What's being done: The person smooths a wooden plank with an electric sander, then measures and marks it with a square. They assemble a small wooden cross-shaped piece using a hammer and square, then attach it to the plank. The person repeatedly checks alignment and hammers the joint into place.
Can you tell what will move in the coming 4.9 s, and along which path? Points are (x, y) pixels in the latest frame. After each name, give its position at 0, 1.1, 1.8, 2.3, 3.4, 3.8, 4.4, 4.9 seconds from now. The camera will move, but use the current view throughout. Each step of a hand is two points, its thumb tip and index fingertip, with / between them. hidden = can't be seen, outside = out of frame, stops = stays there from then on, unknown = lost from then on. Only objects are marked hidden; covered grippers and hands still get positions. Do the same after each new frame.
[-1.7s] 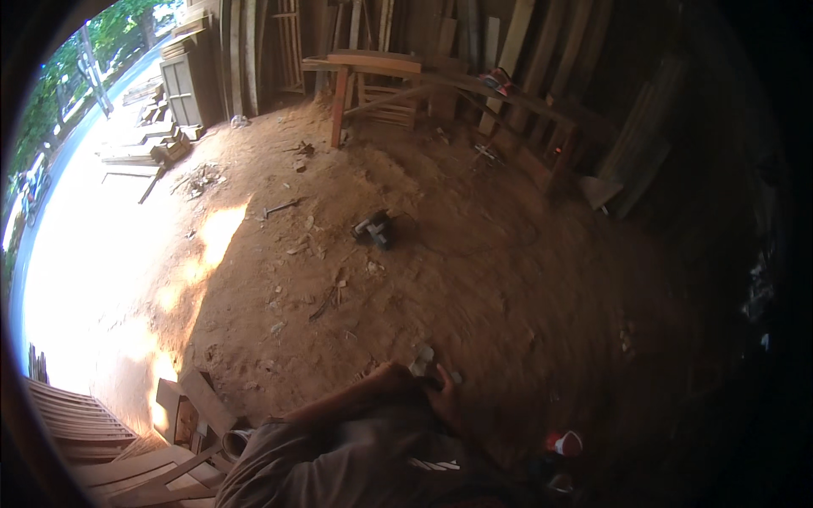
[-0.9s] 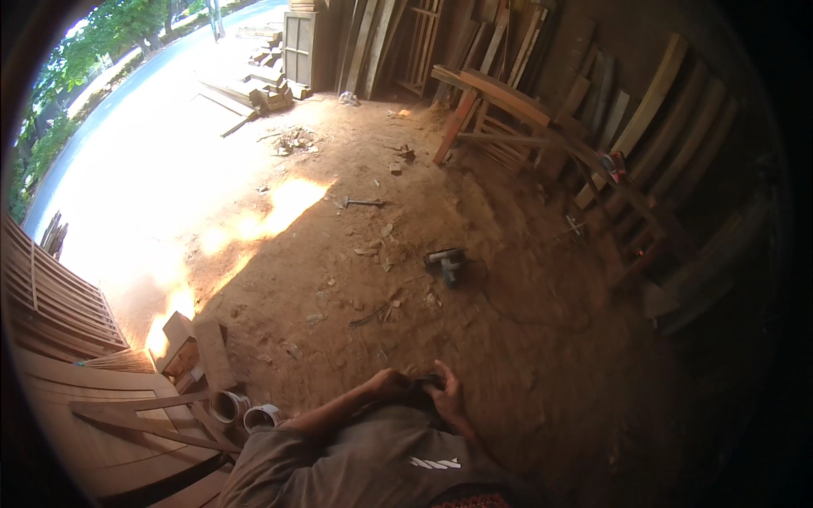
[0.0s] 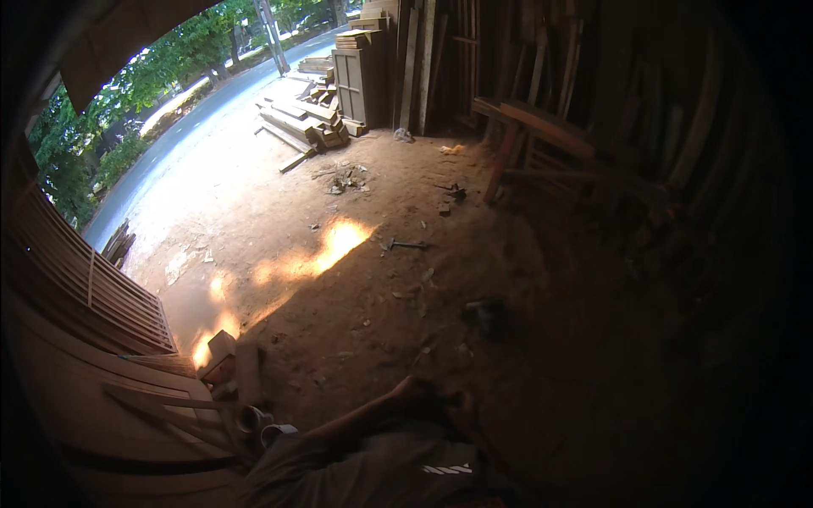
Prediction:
thin-framed eyeglasses: (441, 398) (439, 339) (414, 328) (448, 349) hidden hidden hidden hidden
left hand: (433, 395)/(434, 390) (416, 326)/(419, 323) (375, 335)/(390, 315) (284, 403)/(318, 375) unknown
right hand: (440, 402)/(449, 393) (464, 360)/(461, 356) (452, 321)/(452, 318) (508, 389)/(519, 351) (646, 479)/(675, 418) (657, 473)/(691, 412) (700, 312)/(710, 267) (529, 415)/(530, 421)

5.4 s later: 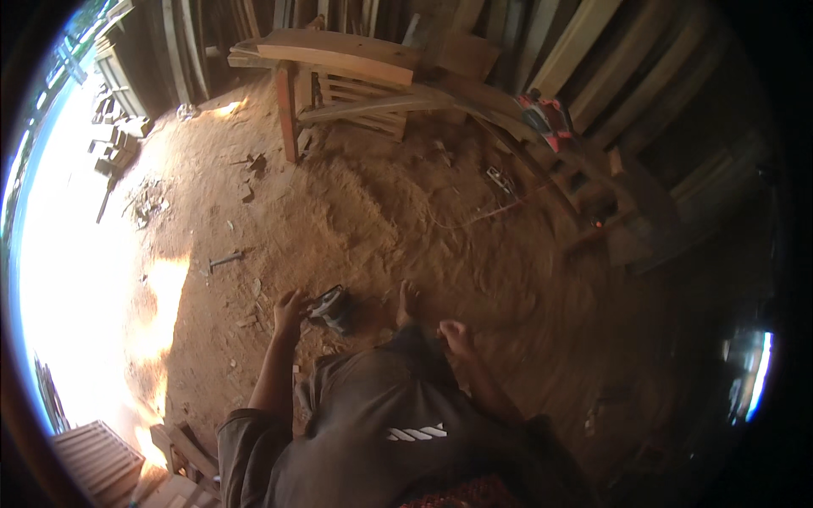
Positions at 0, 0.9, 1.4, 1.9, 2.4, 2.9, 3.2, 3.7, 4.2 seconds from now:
cross-shaped wooden marking gauge: hidden hidden hidden (446, 159) (446, 159) (446, 159) (442, 162) (442, 179) (370, 178)
left hand: (300, 294)/(302, 294) (365, 291)/(364, 295) (373, 250)/(365, 257) (434, 257)/(401, 270) (420, 258)/(401, 267) (404, 253)/(382, 258) (400, 252)/(377, 255) (400, 248)/(383, 256) (422, 245)/(414, 249)
right hand: (443, 326)/(441, 328) (463, 260)/(466, 262) (436, 161)/(435, 167) (451, 187)/(453, 191) (440, 164)/(447, 170) (441, 154)/(445, 162) (442, 158)/(443, 163) (446, 182)/(445, 185) (400, 160)/(403, 164)

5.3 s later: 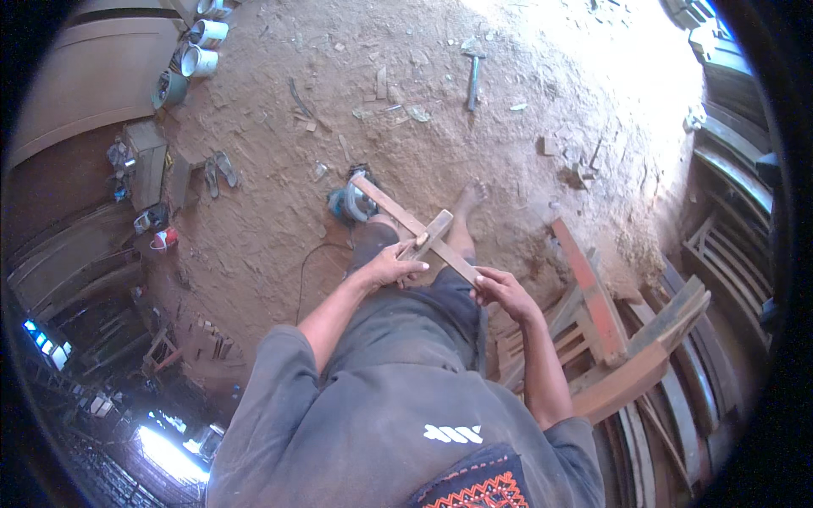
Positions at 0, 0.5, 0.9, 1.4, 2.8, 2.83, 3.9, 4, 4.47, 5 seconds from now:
cross-shaped wooden marking gauge: (426, 239) (425, 183) (416, 161) (403, 128) (541, 185) (546, 190) (497, 357) (495, 383) (478, 435) (484, 455)
hammer with teal and black handle: (474, 77) (474, 77) (474, 77) (478, 73) (569, 226) (572, 232) (514, 484) (514, 483) (487, 503) (485, 495)
left hand: (428, 269)/(423, 247) (428, 220)/(417, 195) (426, 186)/(414, 180) (414, 157)/(400, 148) (509, 249)/(498, 215) (518, 245)/(509, 210) (493, 321)/(491, 311) (496, 344)/(494, 333) (480, 406)/(479, 396) (484, 426)/(489, 414)
right hand: (479, 278)/(470, 270) (514, 207)/(511, 211) (476, 131)/(478, 134) (476, 103)/(489, 104) (543, 213)/(528, 203) (546, 217)/(531, 206) (493, 445)/(498, 441) (494, 451)/(504, 447) (481, 477)/(502, 476) (479, 473)/(499, 470)

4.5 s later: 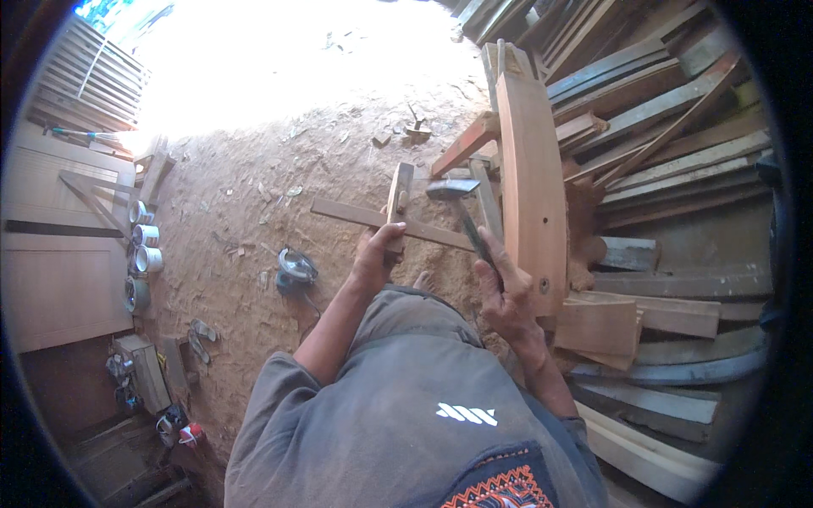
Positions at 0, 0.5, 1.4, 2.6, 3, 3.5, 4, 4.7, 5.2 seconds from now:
cross-shaped wooden marking gauge: (396, 218) (421, 223) (394, 211) (354, 188) (369, 186) (374, 185) (388, 184) (387, 191) (408, 191)
hammer with teal and black handle: (470, 226) (462, 230) (414, 210) (509, 240) (493, 232) (498, 228) (500, 231) (538, 258) (512, 255)
left hand: (399, 223)/(398, 226) (422, 232)/(422, 227) (396, 222)/(402, 207) (347, 194)/(352, 194) (366, 190)/(370, 191) (371, 187)/(375, 189) (384, 187)/(389, 189) (385, 193)/(392, 193) (407, 193)/(411, 194)
right hand: (481, 264)/(487, 231) (479, 270)/(484, 237) (439, 254)/(445, 222) (515, 259)/(507, 262) (495, 257)/(492, 263) (500, 253)/(493, 257) (503, 255)/(496, 258) (528, 265)/(524, 267) (502, 275)/(496, 272)

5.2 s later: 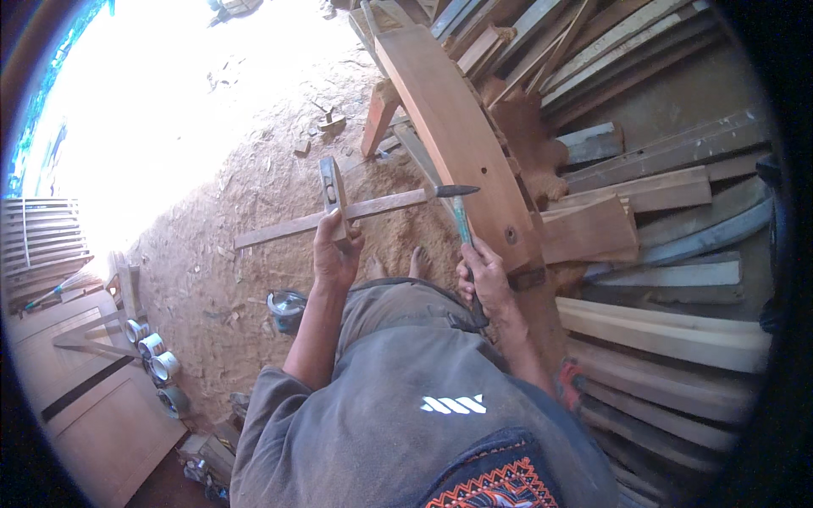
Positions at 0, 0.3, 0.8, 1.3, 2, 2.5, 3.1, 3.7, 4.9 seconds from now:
cross-shaped wooden marking gauge: (335, 210) (337, 209) (339, 213) (338, 213) (332, 216) (318, 229) (311, 229) (298, 244) (308, 248)
hammer with teal and black handle: (462, 227) (470, 219) (467, 226) (466, 222) (494, 212) stops
steel try square with dark handle: (526, 281) (526, 281) (526, 281) (526, 281) (526, 281) (546, 349) (621, 275) (557, 203) (364, 211)
left hand: (334, 213)/(340, 210) (335, 215)/(341, 211) (337, 216)/(342, 212) (336, 216)/(340, 215) (326, 219)/(332, 217) (316, 233)/(322, 229) (308, 233)/(315, 231) (296, 248)/(303, 243) (301, 253)/(313, 250)
right hand: (464, 246)/(457, 244) (473, 234)/(466, 232) (468, 245)/(462, 243) (466, 241)/(462, 231) (505, 299)/(522, 290) (578, 310)/(584, 298) (632, 279)/(633, 284) (590, 203)/(581, 184) (423, 214)/(432, 219)

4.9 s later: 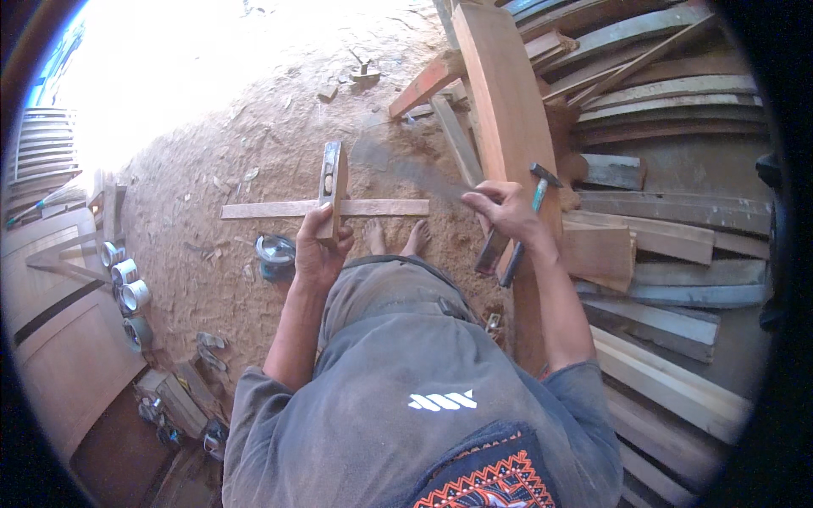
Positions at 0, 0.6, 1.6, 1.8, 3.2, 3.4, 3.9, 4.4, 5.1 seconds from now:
cross-shaped wooden marking gauge: (333, 203) (329, 204) (326, 209) (325, 210) (331, 220) (331, 218) (360, 196) (361, 194) (412, 181)
steel try square with dark handle: (438, 185) (503, 139) (422, 201) (420, 199) (421, 198) (422, 200) (561, 78) (639, 150) (561, 304)
left hand: (325, 206)/(337, 205) (321, 206)/(337, 201) (319, 212)/(326, 211) (320, 211)/(328, 213) (326, 216)/(335, 218) (326, 215)/(335, 214) (380, 233)/(358, 202) (376, 238)/(358, 208) (387, 207)/(414, 164)
right hand: (467, 198)/(471, 204) (497, 156)/(494, 171) (449, 200)/(471, 207) (447, 203)/(468, 207) (444, 203)/(461, 202) (448, 202)/(465, 204) (496, 122)/(487, 119) (569, 169)/(563, 162) (542, 309)/(552, 312)

